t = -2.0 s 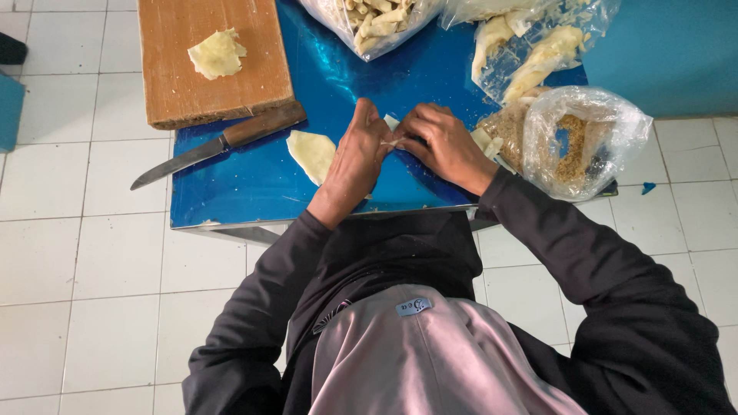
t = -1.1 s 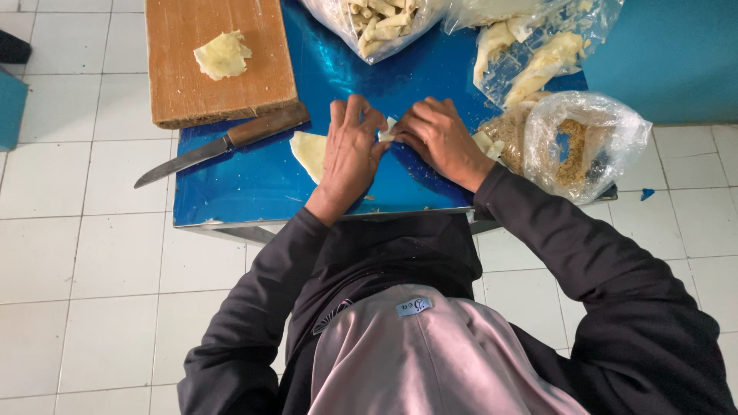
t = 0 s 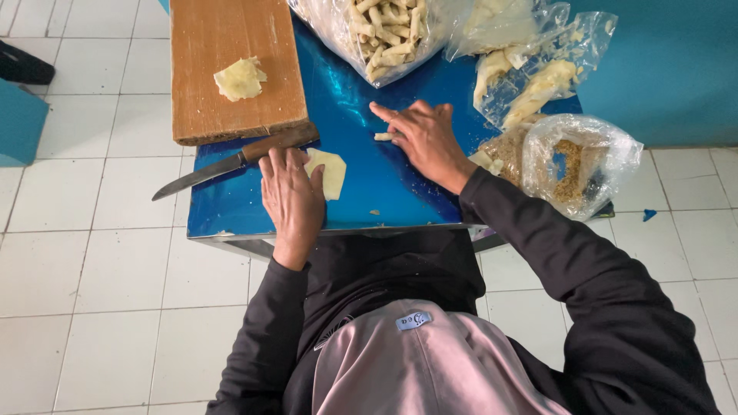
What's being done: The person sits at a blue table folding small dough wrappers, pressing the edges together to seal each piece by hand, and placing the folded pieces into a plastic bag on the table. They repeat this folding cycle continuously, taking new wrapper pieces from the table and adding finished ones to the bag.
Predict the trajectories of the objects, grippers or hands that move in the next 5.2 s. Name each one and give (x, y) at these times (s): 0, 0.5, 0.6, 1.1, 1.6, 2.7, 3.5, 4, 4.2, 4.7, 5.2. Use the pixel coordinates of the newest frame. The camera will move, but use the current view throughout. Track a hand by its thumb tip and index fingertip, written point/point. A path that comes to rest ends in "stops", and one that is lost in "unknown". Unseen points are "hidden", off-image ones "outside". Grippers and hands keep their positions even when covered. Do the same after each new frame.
small stack of pale dough wrappers: (327, 173) (341, 159) (352, 159) (383, 153) (379, 159) (330, 167) (317, 168) stops
left hand: (321, 172)/(303, 161) (334, 151)/(317, 136) (340, 153)/(325, 138) (371, 157)/(371, 150) (377, 158)/(368, 155) (317, 171)/(308, 146) (386, 196)/(391, 171) (384, 196)/(390, 179) stops
right hand: (392, 139)/(371, 106) outside (404, 56)/(407, 55) (391, 161)/(392, 155) (410, 151)/(403, 153) (435, 148)/(421, 134) (524, 95)/(487, 91) (428, 159)/(391, 154) (426, 152)/(402, 138) (517, 97)/(491, 93) (517, 100)/(478, 104)

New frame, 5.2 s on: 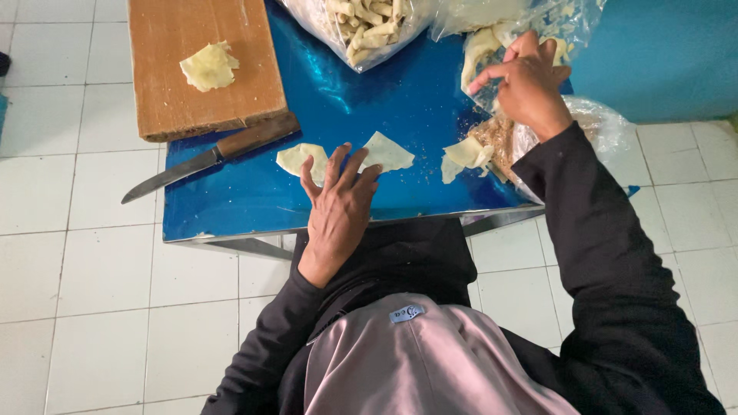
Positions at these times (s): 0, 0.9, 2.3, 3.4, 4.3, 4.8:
left hand: (372, 185)/(377, 169) (371, 184)/(375, 167) (354, 165)/(347, 158) (373, 170)/(372, 149) (376, 177)/(375, 151) (377, 151)/(374, 150)
right hand: (505, 80)/(466, 86) (432, 148)/(400, 152) (438, 138)/(441, 137) (431, 181)/(409, 167) (400, 171)/(393, 157) (389, 147)/(392, 147)

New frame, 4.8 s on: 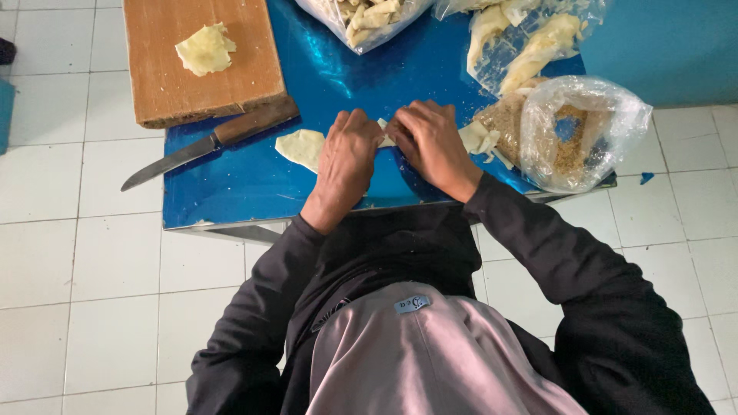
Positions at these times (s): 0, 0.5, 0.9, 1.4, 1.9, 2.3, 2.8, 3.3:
small stack of pale dough wrappers: (300, 149) (300, 149) (300, 149) (300, 149) (300, 149) (300, 149) (314, 151) (338, 129)
thin pale dough wrapper: (385, 135) (382, 137) (382, 133) (379, 132) (382, 128) (378, 120) (381, 105) hidden
left hand: (380, 137)/(377, 136) (379, 153)/(380, 140) (384, 138)/(378, 136) (376, 148)/(376, 131) (373, 124)/(369, 119) (329, 139)/(314, 127) (302, 149)/(288, 142) (324, 125)/(315, 123)
right hand: (392, 133)/(395, 133) (388, 151)/(392, 144) (386, 140)/(389, 136) (388, 138)/(389, 132) (396, 133)/(390, 121) (398, 127)/(384, 114) (392, 111)/(385, 100) outside

